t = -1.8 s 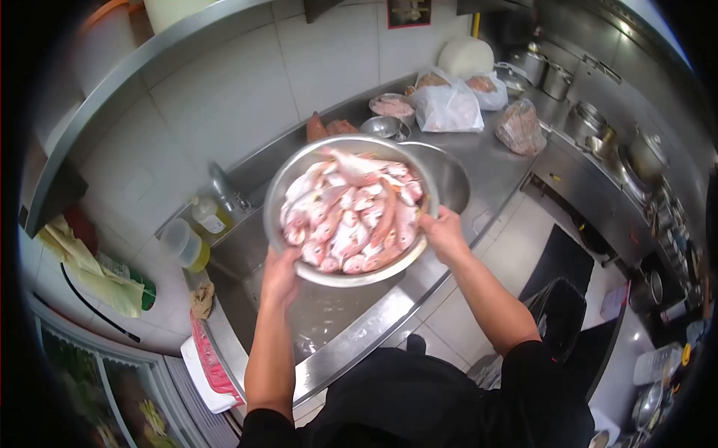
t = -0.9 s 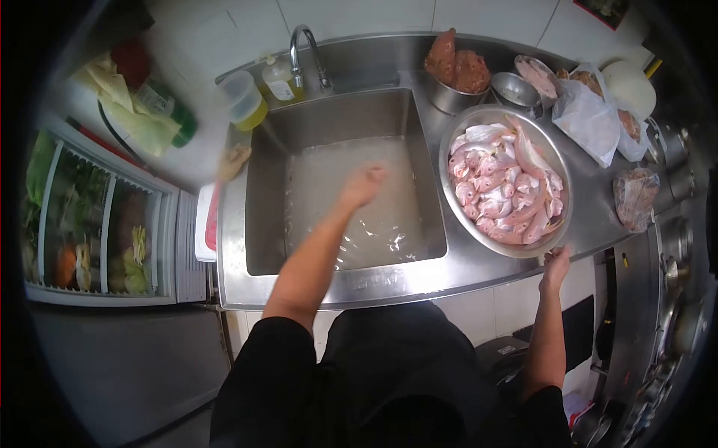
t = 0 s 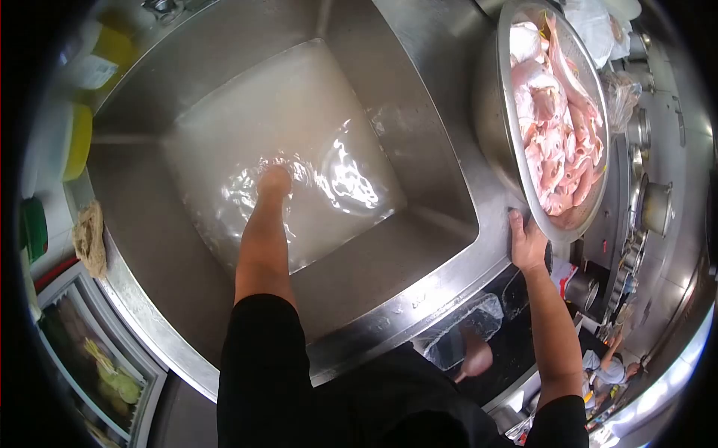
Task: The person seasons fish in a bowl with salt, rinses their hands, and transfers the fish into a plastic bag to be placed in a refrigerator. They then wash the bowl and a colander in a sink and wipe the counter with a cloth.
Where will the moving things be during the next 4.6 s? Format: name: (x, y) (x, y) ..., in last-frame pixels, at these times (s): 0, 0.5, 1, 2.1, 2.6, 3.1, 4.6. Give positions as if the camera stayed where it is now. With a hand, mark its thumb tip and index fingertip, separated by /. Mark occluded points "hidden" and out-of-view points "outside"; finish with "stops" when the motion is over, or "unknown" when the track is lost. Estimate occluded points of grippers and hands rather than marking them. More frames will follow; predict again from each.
left hand: (281, 180)/(281, 175) (285, 174)/(280, 168) (278, 192)/(277, 184) (191, 206)/(198, 183) (303, 269)/(281, 224) (374, 359)/(346, 252) (584, 396)/(608, 312)
right hand: (513, 213)/(520, 197) (509, 216)/(521, 201) (515, 215)/(521, 197) (607, 226)/(608, 226) unknown

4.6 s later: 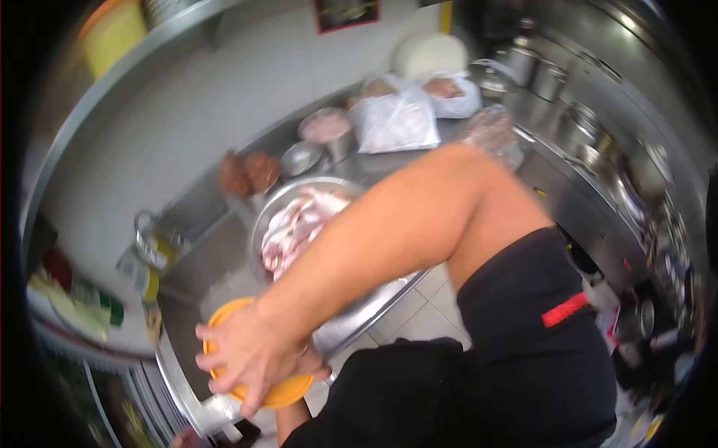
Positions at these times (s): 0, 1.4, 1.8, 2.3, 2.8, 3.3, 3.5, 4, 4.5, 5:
plastic tub of salt: hidden (314, 322) (282, 356) (271, 348) (271, 334) (294, 350) (313, 364) (329, 362) (333, 366) (333, 353)
round orange tub lid: (256, 354) (248, 327) (387, 154) (418, 199) stops
left hand: (247, 359)/(270, 318) (271, 368)/(283, 328) (265, 389)/(271, 350) (250, 388)/(253, 347) (244, 370)/(256, 333) (293, 383)/(288, 341) (321, 390)/(311, 346) (341, 389)/(324, 346) (347, 393)/(330, 349) (347, 395)/(326, 353)
right hand: (314, 372)/(256, 412) (292, 317)/(239, 317) (398, 159)/(390, 149) (312, 261)/(289, 254) (280, 348)/(258, 347) (262, 242)/(249, 247) (322, 227)/(312, 234) (273, 200)/(262, 208) (299, 183)/(294, 189) (315, 288)/(302, 292)

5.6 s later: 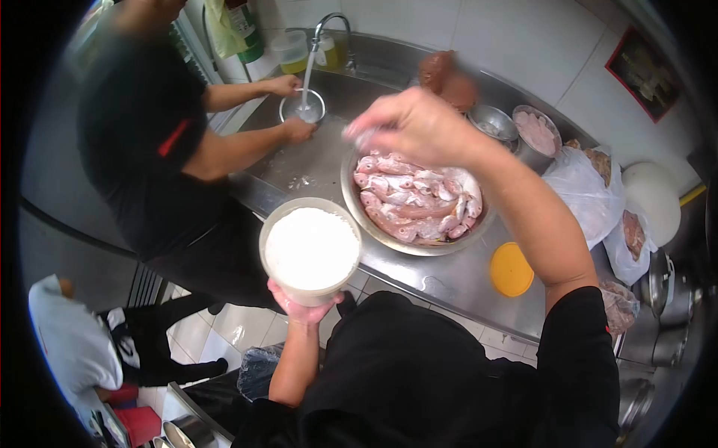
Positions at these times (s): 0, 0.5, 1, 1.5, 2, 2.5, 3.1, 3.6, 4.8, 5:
plastic tub of salt: (311, 250) (298, 252) (296, 257) (298, 239) (299, 206) (243, 218) (200, 190) (193, 153) (212, 146) (215, 143)
left hand: (271, 271)/(309, 243) (264, 272)/(307, 244) (263, 279)/(305, 246) (268, 248)/(316, 228) (269, 219)/(325, 208) (222, 235)/(263, 211) (190, 189)/(211, 177) (187, 157)/(208, 146) (198, 146)/(221, 140) (205, 144)/(227, 138)
right hand: (368, 143)/(352, 134) (457, 134)/(448, 119) (435, 156)/(436, 147) (432, 176)/(421, 159) (471, 205)/(469, 187) (406, 121)/(411, 104) (323, 79)/(347, 60) (317, 88)/(317, 89) (394, 104)/(415, 88) (335, 113)/(343, 119)

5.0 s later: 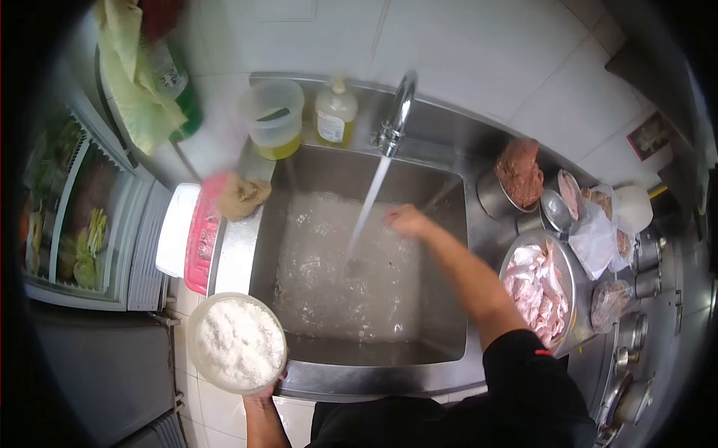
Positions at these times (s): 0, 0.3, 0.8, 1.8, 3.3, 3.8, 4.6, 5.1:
plastic tub of salt: (238, 343) (232, 355) (243, 350) (445, 375) (421, 347) (475, 368) hidden hidden
round orange tub lid: (569, 320) (569, 320) (569, 320) (584, 313) (491, 389) (544, 418) hidden hidden
left hand: (220, 350)/(251, 325) (213, 362)/(241, 335) (232, 357)/(268, 331) (423, 404)/(463, 364) (409, 346)/(441, 326) (493, 376)/(504, 350) unknown
right hand: (383, 221)/(386, 223) (350, 156)/(358, 153) (399, 206)/(401, 190) (575, 316)/(576, 317) (439, 419)/(503, 341) (517, 439)/(544, 383) outside outside/(549, 445)

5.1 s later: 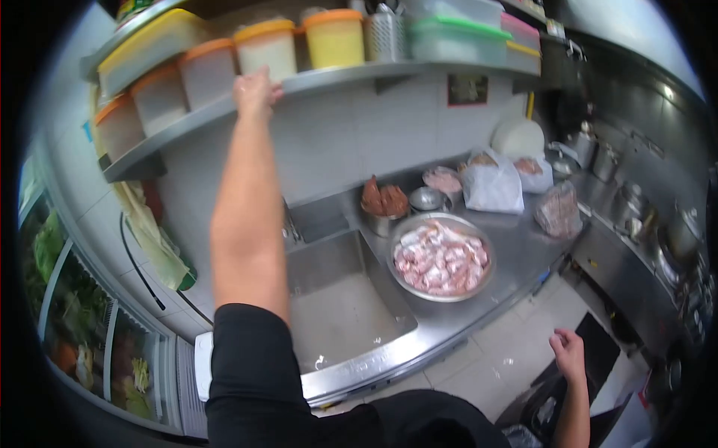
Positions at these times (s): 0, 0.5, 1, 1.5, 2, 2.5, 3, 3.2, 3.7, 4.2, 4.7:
steel colander of pink fish: (441, 258) (441, 258) (439, 258) (414, 233) (331, 308) (333, 291) (329, 302) (332, 316) (323, 299) (323, 309) (318, 292)
left hand: (265, 66)/(265, 78) (387, 237)/(381, 238) (397, 238)/(387, 242) (356, 223)/(353, 228) (274, 295)/(275, 305) (282, 294)/(287, 303) (276, 313)/(284, 317) (280, 318)/(288, 326) (273, 303)/(279, 311) (270, 314)/(279, 319) (263, 312)/(273, 315)
right hand: (553, 341)/(557, 332) (501, 286)/(505, 283) (491, 258)/(490, 260) (472, 212)/(470, 214) (386, 280)/(382, 288) (381, 258)/(382, 268) (378, 274)/(378, 283) (378, 287)/(377, 296) (369, 269)/(372, 279) (369, 276)/(368, 287) (368, 263)/(369, 269)

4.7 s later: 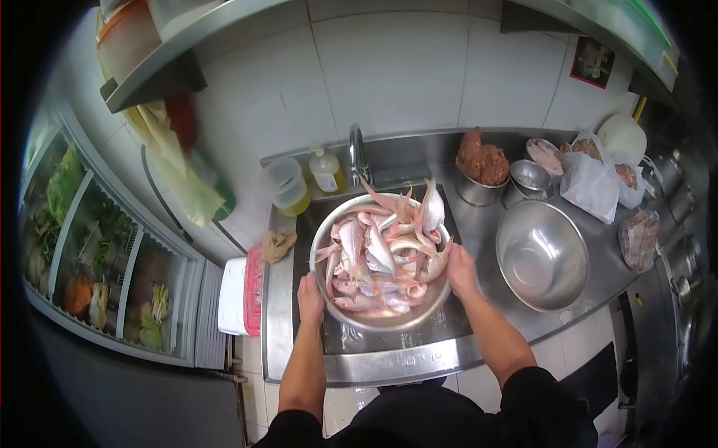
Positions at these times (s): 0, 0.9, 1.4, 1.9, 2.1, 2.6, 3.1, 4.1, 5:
steel colander of pink fish: (383, 262) (386, 282) (385, 276) (386, 258) (387, 277) (386, 257) (387, 272) (391, 280) (418, 268)
left hand: (308, 273)/(320, 277) (322, 277)/(329, 284) (318, 273)/(326, 281) (314, 271)/(321, 278) (320, 275)/(327, 283) (317, 276)/(325, 281) (320, 274)/(327, 279) (329, 286)/(334, 293) (327, 256)/(334, 266)
right hand: (453, 241)/(449, 246) (448, 255)/(441, 264) (450, 249)/(443, 256) (458, 237)/(452, 247) (448, 253)/(445, 263) (457, 236)/(453, 244) (451, 241)/(448, 251) (454, 251)/(453, 263) (493, 246)/(487, 256)

